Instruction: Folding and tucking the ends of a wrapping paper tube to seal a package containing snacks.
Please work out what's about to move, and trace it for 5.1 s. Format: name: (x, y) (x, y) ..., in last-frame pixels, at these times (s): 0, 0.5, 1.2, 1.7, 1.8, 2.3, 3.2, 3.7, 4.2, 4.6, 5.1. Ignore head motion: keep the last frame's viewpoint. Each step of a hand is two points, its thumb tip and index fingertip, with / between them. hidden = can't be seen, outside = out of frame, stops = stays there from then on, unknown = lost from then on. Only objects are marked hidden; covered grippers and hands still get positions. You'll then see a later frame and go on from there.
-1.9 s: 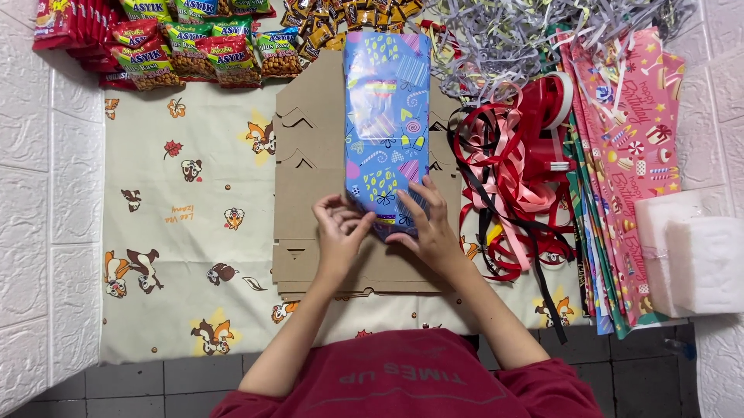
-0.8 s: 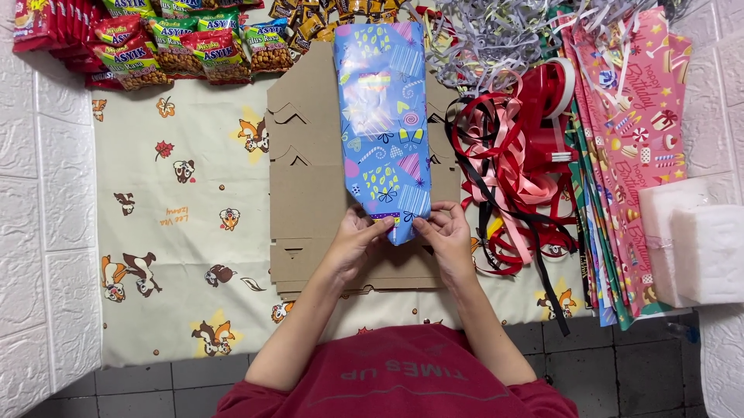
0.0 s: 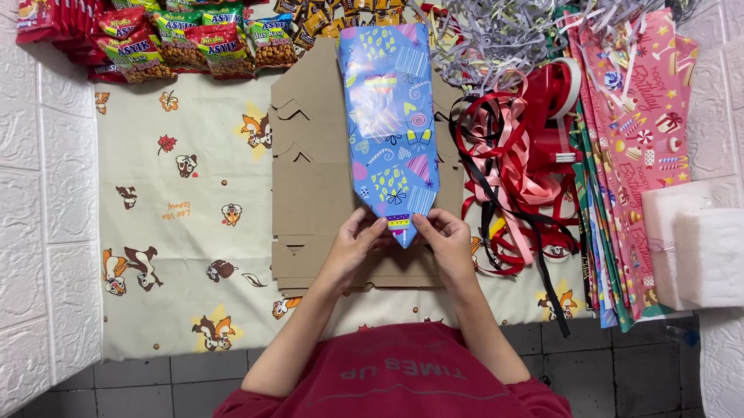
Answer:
left hand: (389, 218)/(384, 207) (401, 232)/(401, 237) (398, 231)/(394, 241) (384, 211)/(377, 201) (383, 210)/(376, 198) (386, 214)/(377, 200) (381, 224)/(352, 196) (380, 235)/(356, 218) (377, 199)/(393, 188) (382, 200)/(393, 189) (372, 156)/(392, 138)
right hand: (412, 215)/(412, 218) (425, 203)/(423, 217) (404, 211)/(409, 210) (392, 224)/(409, 215) (392, 228)/(415, 214) (395, 219)/(431, 205) (406, 238)/(401, 209) (422, 209)/(412, 212) (428, 212)/(417, 201) (418, 199)/(423, 207) (435, 144)/(433, 148)

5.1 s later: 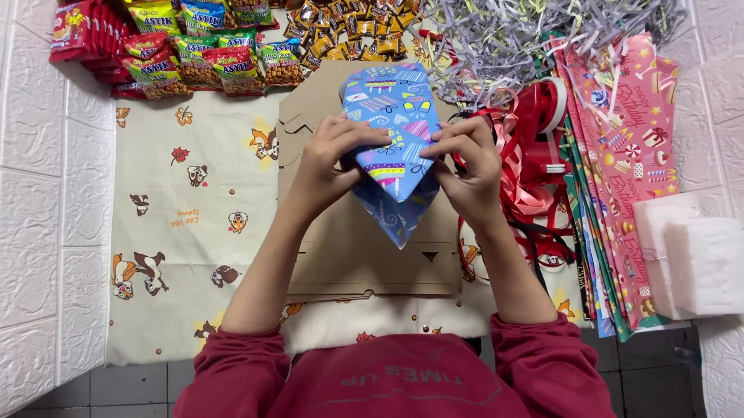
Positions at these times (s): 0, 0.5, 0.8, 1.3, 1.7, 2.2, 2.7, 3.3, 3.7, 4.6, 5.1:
blue gift-wrapped package: (391, 142) (392, 142) (393, 152) stops
left hand: (371, 161)/(389, 144) (375, 162)/(389, 144) (381, 193)/(390, 176) (384, 237)/(396, 235) (388, 239)/(389, 237) (381, 236)/(386, 235) (388, 234)/(389, 234) (390, 226)/(393, 228) (397, 238)/(398, 238) stops
right hand: (429, 149)/(426, 152) (418, 162)/(408, 162) (413, 195)/(411, 199) (403, 238)/(412, 246) (403, 279)/(406, 249) (391, 268)/(393, 245) (400, 257)/(399, 254) (411, 238)/(406, 222) (408, 242)/(414, 246) (400, 261)/(397, 244) (407, 242)/(406, 240)

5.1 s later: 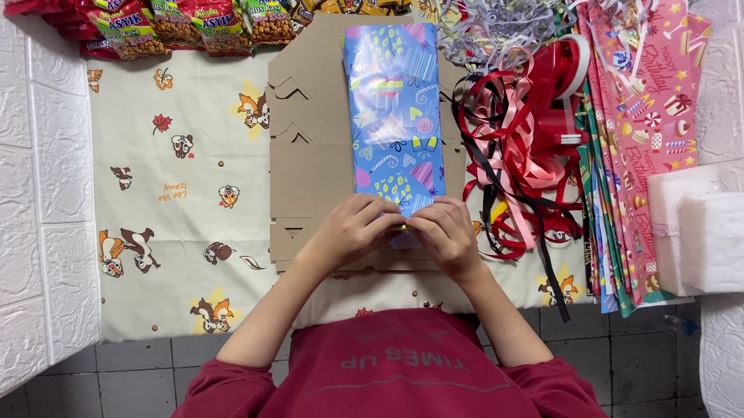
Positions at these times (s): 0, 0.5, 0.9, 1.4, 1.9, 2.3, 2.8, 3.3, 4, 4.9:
blue gift-wrapped package: (394, 127) (397, 128) (396, 129) (396, 128) (395, 122) (396, 116) (391, 84) (381, 81) (366, 92) (364, 92)
left hand: (396, 218)/(399, 217) (396, 221)/(401, 221) (381, 216)/(371, 160) (393, 244)/(380, 166) (398, 218)/(384, 168) (395, 209)/(357, 153) (395, 151)/(330, 83) (393, 151)/(324, 106) (397, 178)/(342, 137) (390, 181)/(355, 138)
right hand: (410, 221)/(408, 219) (413, 219)/(417, 225) (411, 214)/(412, 219) (407, 223)/(405, 223) (407, 217)/(425, 181) (406, 206)/(419, 167) (410, 164)/(436, 88) (413, 191)/(403, 189) (420, 183)/(436, 168) (420, 173)/(423, 129)

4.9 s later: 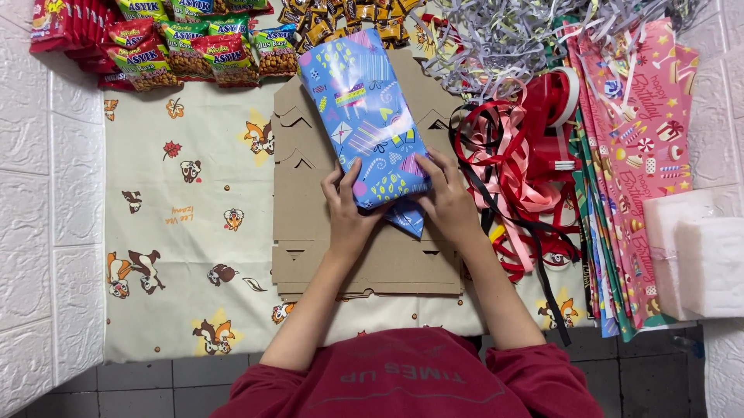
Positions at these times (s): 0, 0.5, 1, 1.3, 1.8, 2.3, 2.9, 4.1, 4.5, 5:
blue gift-wrapped package: (364, 121) (366, 115) (366, 115) (365, 113) (365, 112) (363, 114) (363, 114) (371, 113) (372, 112) (385, 108)
left hand: (389, 205)/(355, 164) (395, 199)/(402, 169) (391, 193)/(400, 170) (393, 191)/(402, 171) (390, 186)/(402, 170) (388, 184)/(401, 168) (389, 184)/(401, 169) (391, 199)/(402, 170) (389, 191)/(400, 169) (387, 179)/(390, 143)
right hand: (418, 196)/(420, 155) (415, 227)/(399, 212) (422, 222)/(403, 207) (412, 219)/(403, 213) (422, 214)/(411, 200) (420, 194)/(440, 153) (428, 194)/(428, 157) (410, 193)/(406, 198) (404, 192)/(405, 191) (409, 177)/(428, 130)

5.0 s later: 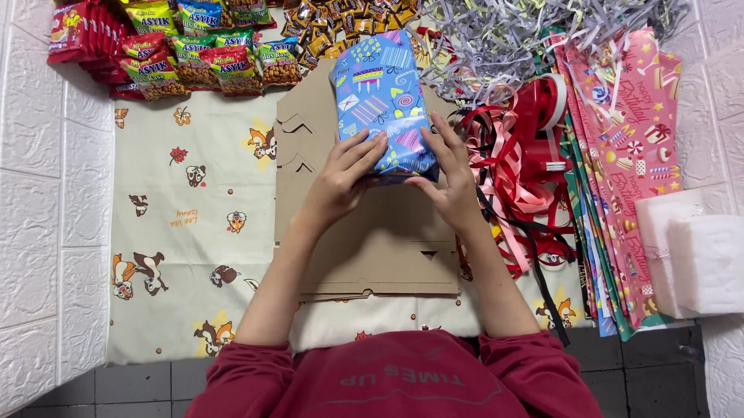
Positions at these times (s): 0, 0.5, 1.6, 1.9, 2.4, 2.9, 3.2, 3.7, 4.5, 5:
blue gift-wrapped package: (382, 109) (380, 108) (387, 116) (386, 117) (389, 118) (388, 117) (386, 111) (383, 115) (387, 126) (385, 136)
left hand: (385, 178)/(388, 142) (380, 176)/(383, 140) (386, 185)/(393, 158) (385, 187)/(395, 163) (386, 188)/(397, 165) (384, 183)/(394, 159) (375, 165)/(391, 138) (381, 175)/(392, 147) (388, 199)/(370, 185) (380, 228)/(377, 189)
right hand: (406, 174)/(423, 129) (411, 186)/(433, 123) (444, 176)/(436, 183) (431, 183)/(432, 165) (425, 184)/(424, 172) (433, 180)/(428, 179) (437, 162)/(435, 162) (436, 173)/(435, 154) (436, 195)/(441, 181) (396, 218)/(389, 208)

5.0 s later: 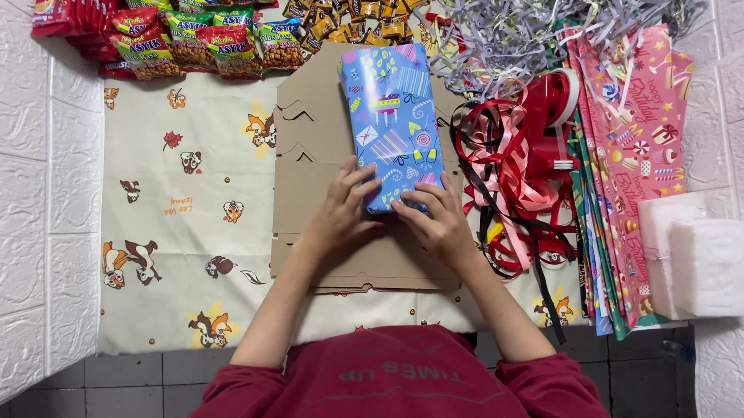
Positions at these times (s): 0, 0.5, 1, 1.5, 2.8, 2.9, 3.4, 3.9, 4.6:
blue gift-wrapped package: (392, 129) (393, 130) (391, 133) (391, 132) (392, 132) (392, 134) (395, 143) (400, 142) (404, 136)
left hand: (383, 223)/(382, 183) (367, 210)/(379, 183) (350, 183)/(349, 182) (368, 186)/(364, 200) (368, 207)/(371, 206) (369, 206)/(371, 206) (367, 213)/(360, 186) (350, 191)/(357, 165) (363, 177)/(357, 155)
right hand: (400, 214)/(394, 204) (379, 215)/(376, 202) (379, 219)/(373, 205) (376, 225)/(373, 206) (385, 214)/(378, 207) (385, 210)/(379, 203) (437, 185)/(431, 172) (481, 179)/(468, 149) (444, 176)/(463, 132)

